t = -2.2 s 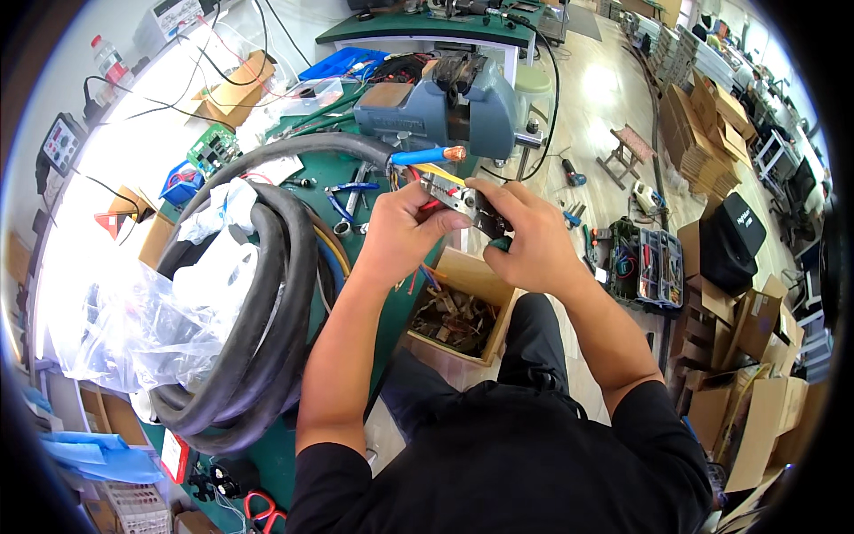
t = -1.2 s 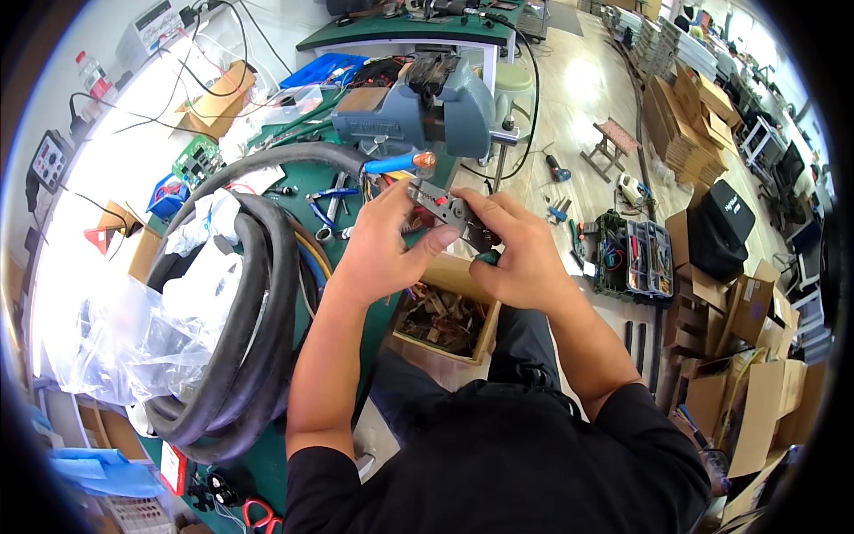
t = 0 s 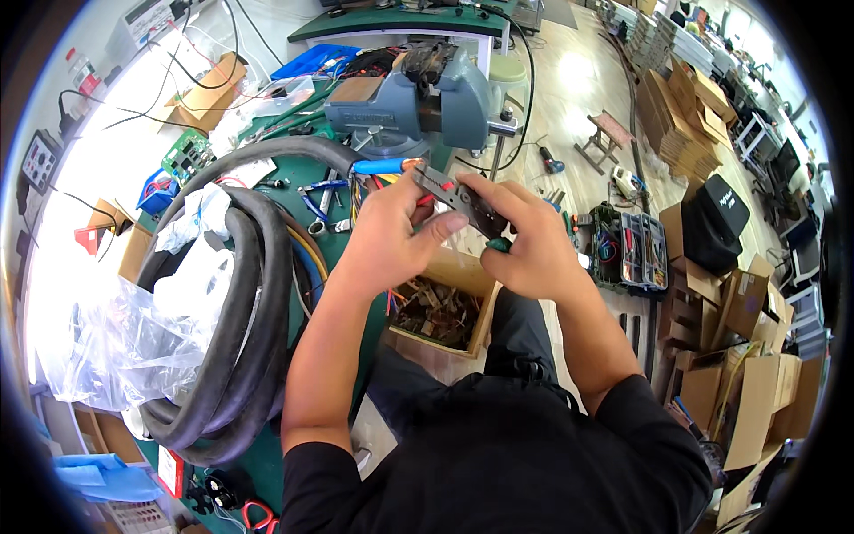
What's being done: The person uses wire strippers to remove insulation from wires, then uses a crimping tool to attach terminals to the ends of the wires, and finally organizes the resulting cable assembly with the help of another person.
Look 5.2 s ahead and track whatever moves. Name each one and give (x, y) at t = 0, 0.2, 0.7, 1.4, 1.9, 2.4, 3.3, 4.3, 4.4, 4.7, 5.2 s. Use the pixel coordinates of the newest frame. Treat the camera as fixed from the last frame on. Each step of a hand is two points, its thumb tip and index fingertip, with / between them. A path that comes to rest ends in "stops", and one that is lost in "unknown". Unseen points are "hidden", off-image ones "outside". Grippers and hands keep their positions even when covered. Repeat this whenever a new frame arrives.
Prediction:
red wire: (422, 203) (410, 199) (409, 201) (422, 212) (422, 213) (424, 214) (422, 212) (421, 214) stops
left hand: (460, 223)/(443, 199) (453, 213)/(440, 194) (441, 212)/(433, 192) (435, 211)/(441, 205) (433, 211)/(439, 206) (433, 213)/(442, 205) (436, 213)/(443, 202) (432, 211)/(442, 202) (431, 211)/(443, 201) (432, 219)/(443, 205) (426, 226)/(443, 212)
right hand: (494, 251)/(466, 180) (483, 245)/(458, 176) (480, 232)/(455, 166) (494, 230)/(463, 175) (494, 222)/(459, 172) (496, 225)/(459, 174) (496, 230)/(458, 175) (497, 220)/(451, 174) (496, 219)/(449, 175) (493, 218)/(449, 175) (492, 218)/(443, 179)

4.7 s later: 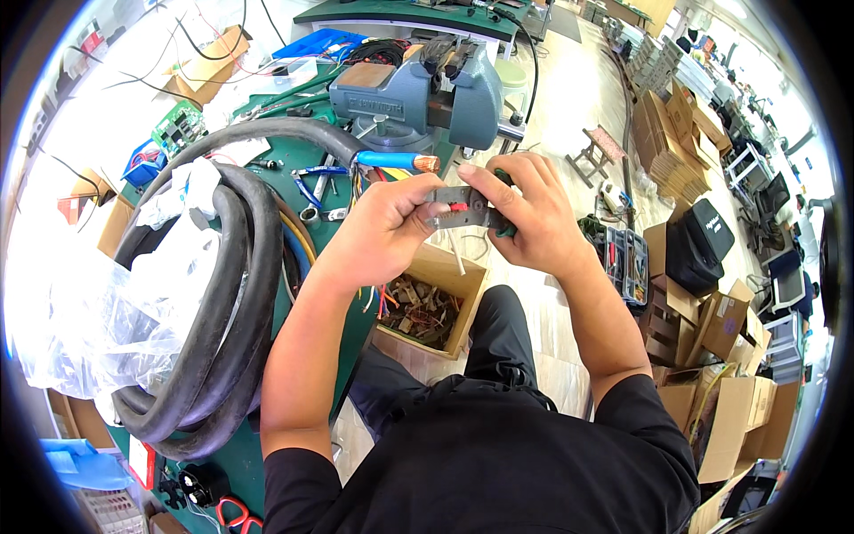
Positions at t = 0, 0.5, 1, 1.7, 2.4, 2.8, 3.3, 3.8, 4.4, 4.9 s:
green-handled wire strippers: (479, 208) (476, 211) (476, 211) (476, 211) (475, 208) (472, 200) (692, 176) (579, 325) (552, 352) (548, 343)
red wire: (427, 210) (423, 213) (423, 212) (423, 209) (426, 202) (417, 192) (402, 180) (424, 290) stops
white wire: (455, 248) (455, 248) (455, 248) (455, 248) (455, 248) (455, 248) (455, 248) (455, 248) (463, 260) (422, 104)
left hand: (439, 213)/(453, 200) (432, 220)/(452, 207) (431, 215)/(452, 201) (431, 215)/(452, 201) (469, 222)/(445, 178) (466, 211)/(445, 190) (455, 207)/(416, 198) (418, 206)/(409, 175) (458, 230)/(460, 222) (441, 61)/(434, 66)
right hand: (498, 219)/(464, 170) (497, 218)/(457, 173) (497, 224)/(456, 174) (501, 227)/(461, 173) (495, 237)/(466, 171) (479, 241)/(468, 163) (676, 187)/(694, 146) (575, 332)/(586, 300) (546, 359)/(562, 334) (543, 354)/(556, 328)

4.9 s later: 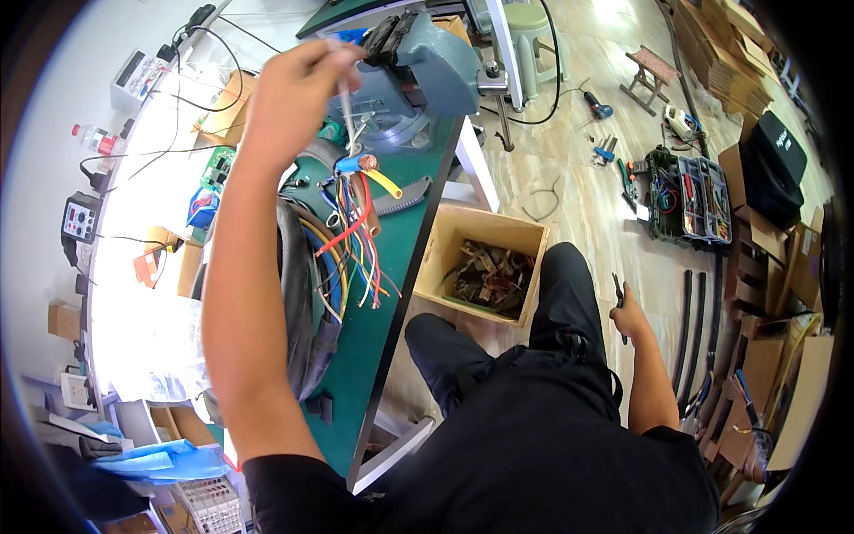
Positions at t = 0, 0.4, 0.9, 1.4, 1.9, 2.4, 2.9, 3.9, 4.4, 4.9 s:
green-handled wire strippers: (621, 302) (607, 232) (565, 204) (472, 174) (443, 182) (444, 182) (445, 182) (441, 185) stops
white wire: (347, 113) (342, 164) (350, 140) (389, 171) (405, 185) (401, 187) (407, 186) (386, 194) (397, 190) (393, 191)
left hand: (351, 65)/(360, 67) (338, 153)/(361, 166) (343, 136)/(370, 159) (387, 173)/(403, 171) (406, 190)/(410, 183) (399, 186)/(411, 177) (407, 192)/(411, 185) (401, 183)/(406, 186) (401, 190)/(403, 188) (398, 193)/(404, 189)
right hand: (615, 314)/(629, 284) (607, 258)/(608, 209) (568, 237)/(559, 168) (506, 209)/(466, 129) (488, 208)/(421, 141) unknown

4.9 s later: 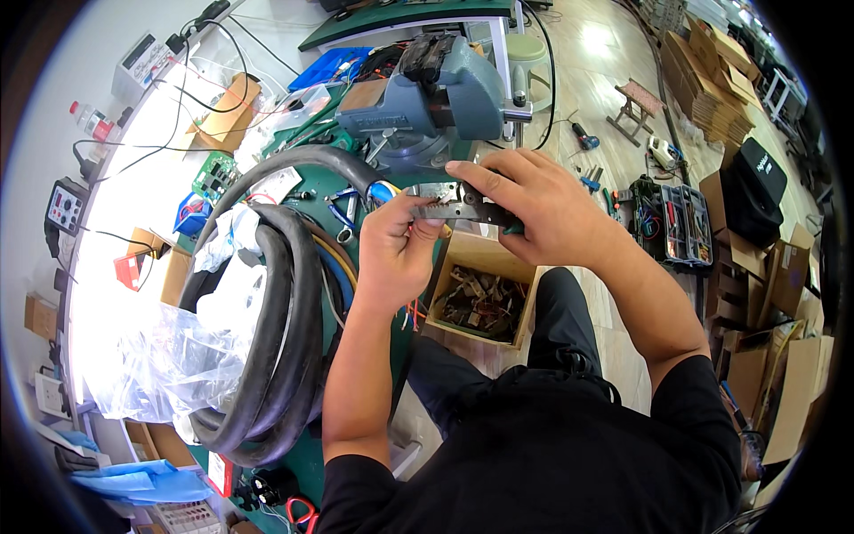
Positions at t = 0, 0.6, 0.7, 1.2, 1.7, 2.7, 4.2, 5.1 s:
right hand: (514, 227)/(455, 167) (518, 231)/(460, 171) (517, 232)/(459, 171) (518, 234)/(459, 171) (518, 224)/(462, 163) (519, 231)/(466, 168) (503, 250)/(472, 173) (509, 241)/(471, 171)

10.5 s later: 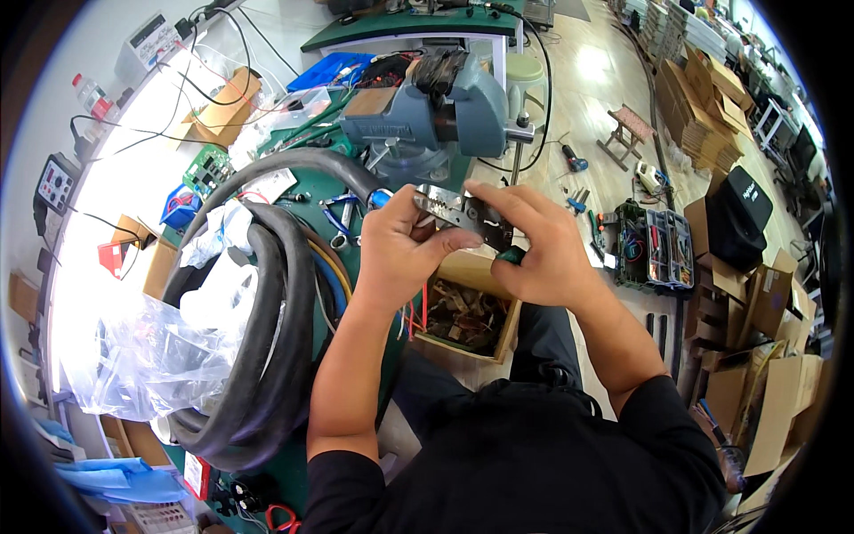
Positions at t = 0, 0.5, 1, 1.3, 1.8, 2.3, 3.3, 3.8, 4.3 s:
green-handled wire strippers: (480, 220) (698, 164) (609, 397) (609, 411) (605, 364) (601, 376) (551, 321) (364, 441) (357, 413)
white wire: (424, 220) (395, 203) (411, 211) (385, 237) (358, 243) (391, 233) stops
left hand: (475, 235)/(455, 205) (456, 225)/(422, 214) (425, 217)/(437, 191) (377, 267)/(372, 230) (323, 284)/(331, 297) (295, 257)/(313, 276) (333, 363)/(310, 331) (136, 452)/(128, 443) (306, 428)/(248, 398)
right hand: (502, 256)/(473, 183) (670, 191)/(681, 136) (599, 400)/(610, 377) (599, 407)/(609, 393) (596, 371)/(606, 352) (592, 382)/(602, 366) (558, 348)/(540, 301) (395, 430)/(334, 433) (386, 415)/(339, 403)

